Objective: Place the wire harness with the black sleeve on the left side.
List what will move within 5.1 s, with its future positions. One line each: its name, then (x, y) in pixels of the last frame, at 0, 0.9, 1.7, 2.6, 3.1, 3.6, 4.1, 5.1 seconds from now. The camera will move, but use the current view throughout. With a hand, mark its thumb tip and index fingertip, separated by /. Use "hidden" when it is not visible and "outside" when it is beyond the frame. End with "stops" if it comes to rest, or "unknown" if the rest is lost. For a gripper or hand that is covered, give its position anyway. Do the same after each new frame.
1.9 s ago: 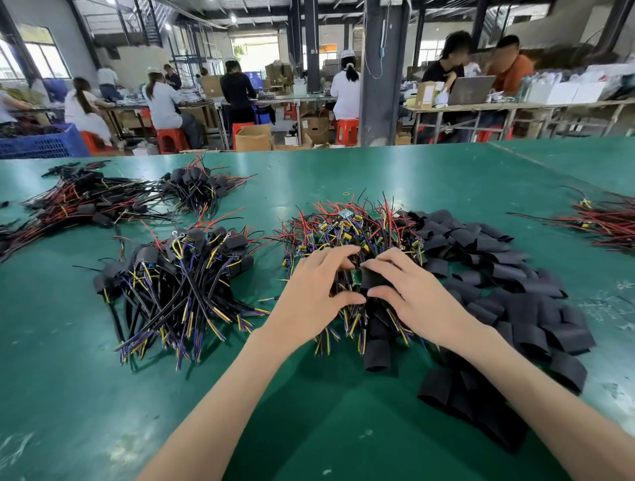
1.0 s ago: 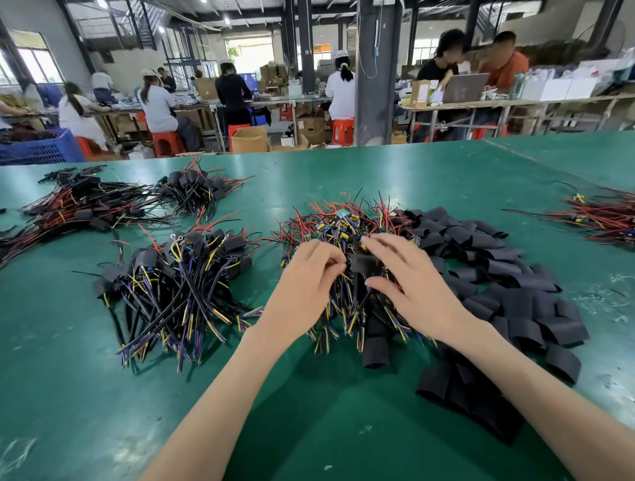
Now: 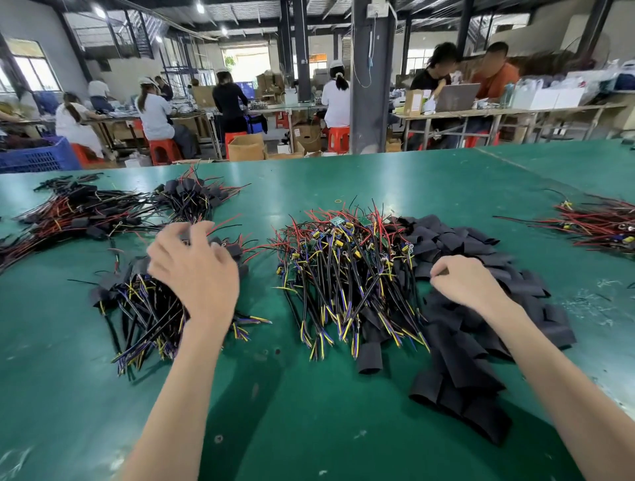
wire harness with small circuit board: hidden hidden (340, 184) (303, 257) (305, 266) (306, 275) (306, 276) (322, 278)
black sleeve: hidden hidden (424, 263) (392, 270) (392, 268) (394, 269) (398, 261) (378, 274)
left hand: (212, 252)/(210, 231) (332, 220)/(336, 221) (353, 181)/(354, 177) (284, 275)/(307, 241) (282, 278)/(311, 246) (284, 280)/(314, 251) (277, 289)/(318, 259) (325, 290)/(335, 262)
right hand: (440, 281)/(431, 280) (430, 294)/(430, 281) (424, 271)/(422, 253) (383, 279)/(385, 252) (383, 279)/(385, 253) (382, 278)/(384, 252) (386, 271)/(390, 245) (377, 291)/(370, 260)

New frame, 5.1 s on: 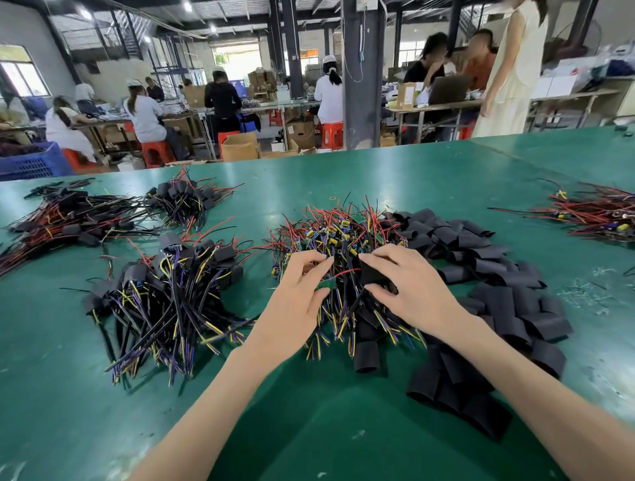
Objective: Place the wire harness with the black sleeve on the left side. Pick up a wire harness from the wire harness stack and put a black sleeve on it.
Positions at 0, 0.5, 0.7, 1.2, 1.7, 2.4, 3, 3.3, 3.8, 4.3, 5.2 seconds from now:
wire harness with small circuit board: (316, 278) (331, 285) (332, 282) (334, 283) (335, 286) (334, 283) (335, 286) (333, 286) (331, 281) (333, 278) (166, 250)
black sleeve: (372, 272) (360, 283) (358, 281) (360, 283) (359, 285) (358, 284) (354, 286) (347, 287) (344, 281) (346, 277) (173, 230)
left hand: (320, 289)/(328, 261) (329, 289)/(329, 276) (328, 284)/(328, 270) (332, 286)/(332, 273) (333, 288)/(336, 277) (339, 291)/(333, 265) (332, 290)/(330, 283) (330, 288)/(337, 278) (330, 285)/(334, 264) (329, 286)/(335, 256) (177, 243)/(150, 227)
right hand: (372, 288)/(364, 257) (359, 296)/(351, 264) (358, 297)/(349, 265) (356, 297)/(346, 263) (353, 298)/(344, 267) (352, 295)/(346, 271) (351, 296)/(357, 286) (349, 298)/(357, 293) (347, 293)/(356, 289) (351, 283)/(350, 275) (421, 258)/(428, 229)

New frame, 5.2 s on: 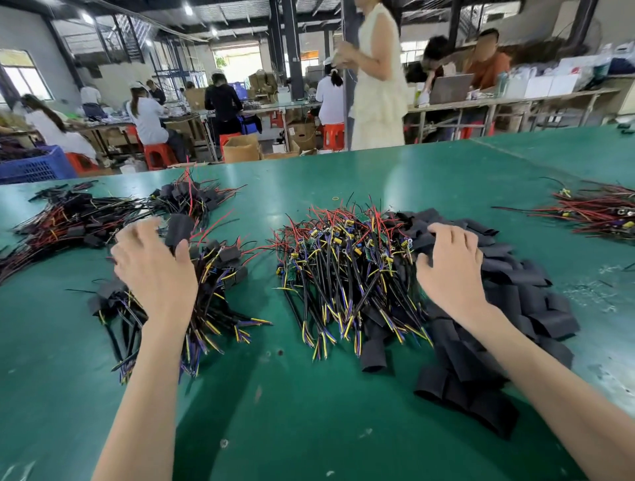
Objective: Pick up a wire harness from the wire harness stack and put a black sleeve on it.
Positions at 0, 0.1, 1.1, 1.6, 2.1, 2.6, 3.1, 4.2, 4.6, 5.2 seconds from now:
black sleeve: (179, 230) (189, 235) (200, 239) stops
wire harness with small circuit board: hidden hidden hidden hidden (350, 172) (304, 242) (302, 267) (318, 272) (314, 271) (323, 277)
black sleeve: hidden hidden hidden (429, 245) (419, 247) (394, 254) (384, 264) (387, 256) (383, 258) (373, 266)
left hand: (182, 243)/(156, 228) (187, 250)/(188, 225) (342, 211)/(344, 204) (371, 217)/(364, 209) (346, 178)/(343, 162) (316, 235)/(315, 241) (304, 267)/(295, 265) (307, 279)/(329, 257) (299, 279)/(327, 258) (306, 280)/(337, 263)
right hand: (426, 257)/(433, 228) (439, 256)/(444, 227) (420, 275)/(423, 262) (417, 257)/(427, 251) (406, 248)/(422, 245) (387, 266)/(396, 243) (381, 274)/(389, 248) (393, 271)/(380, 246) (391, 270)/(375, 245) (386, 278)/(375, 253)

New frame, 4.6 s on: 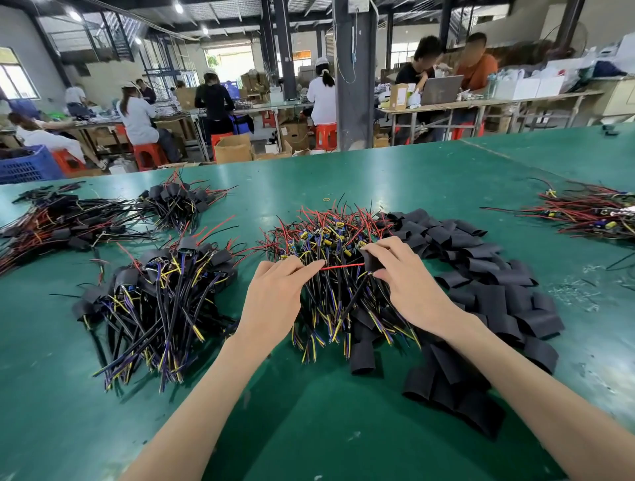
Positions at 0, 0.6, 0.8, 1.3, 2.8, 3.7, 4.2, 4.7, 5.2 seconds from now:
wire harness with small circuit board: (304, 274) (312, 280) (322, 283) (320, 295) (330, 285) (331, 283) (332, 285) (329, 286) (327, 287)
black sleeve: (372, 260) (362, 268) (353, 278) (378, 270) (357, 282) (353, 285) (352, 286) stops
left hand: (288, 282)/(316, 260) (295, 283)/(326, 266) (324, 284)/(333, 278) (328, 302)/(318, 287) (327, 286)/(335, 272) (327, 285)/(329, 273) (333, 290)/(330, 272) (332, 292)/(324, 287) (327, 289)/(331, 274)
right hand: (381, 272)/(364, 247) (375, 280)/(364, 255) (364, 288)/(358, 270) (383, 268)/(383, 267) (356, 294)/(346, 263) (353, 295)/(340, 265) (351, 300)/(338, 268) stops

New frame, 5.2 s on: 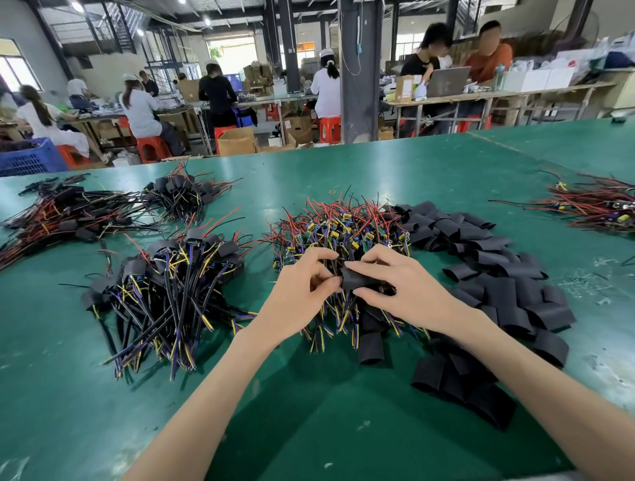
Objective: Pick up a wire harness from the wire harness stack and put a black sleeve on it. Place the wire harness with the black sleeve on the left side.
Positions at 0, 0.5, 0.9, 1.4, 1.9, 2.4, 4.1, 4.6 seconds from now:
wire harness with small circuit board: (335, 278) (258, 220) (170, 245) hidden hidden hidden hidden hidden
black sleeve: (357, 279) (280, 203) (184, 229) (198, 235) (207, 238) stops
wire harness with small circuit board: hidden hidden hidden hidden (396, 267) (396, 265) (347, 281) (306, 288)
left hand: (335, 279)/(340, 265) (261, 216)/(262, 209) (164, 234)/(169, 233) (181, 256)/(189, 234) (210, 262)/(185, 239) (216, 264)/(183, 236) (315, 235)/(335, 242) unknown
right hand: (357, 287)/(345, 262) (380, 255)/(381, 227) (413, 252)/(413, 238) (424, 251)/(420, 246) (388, 263)/(386, 263) (395, 269)/(394, 254) (350, 294)/(324, 264) (380, 332)/(367, 269)

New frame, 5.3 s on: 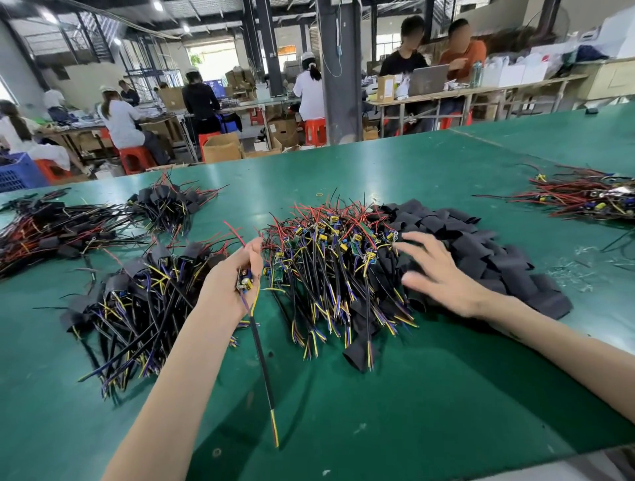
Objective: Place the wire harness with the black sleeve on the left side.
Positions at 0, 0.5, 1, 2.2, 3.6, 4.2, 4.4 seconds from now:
wire harness with small circuit board: (248, 305) (236, 293) (248, 296) (266, 298) (307, 299) (307, 290) (308, 285)
black sleeve: hidden (427, 271) (376, 251) (373, 261) (360, 273) (357, 279) (357, 278)
left hand: (252, 249)/(263, 238) (262, 256)/(271, 241) (296, 262)/(307, 251) (306, 269)/(320, 256) (321, 296)/(313, 296) (310, 272)/(296, 291) (326, 279)/(324, 286)
right hand: (397, 272)/(392, 247) (430, 285)/(432, 266) (367, 260)/(360, 232) (364, 272)/(362, 240) (356, 283)/(349, 257) (359, 289)/(344, 263) (360, 288)/(344, 262)

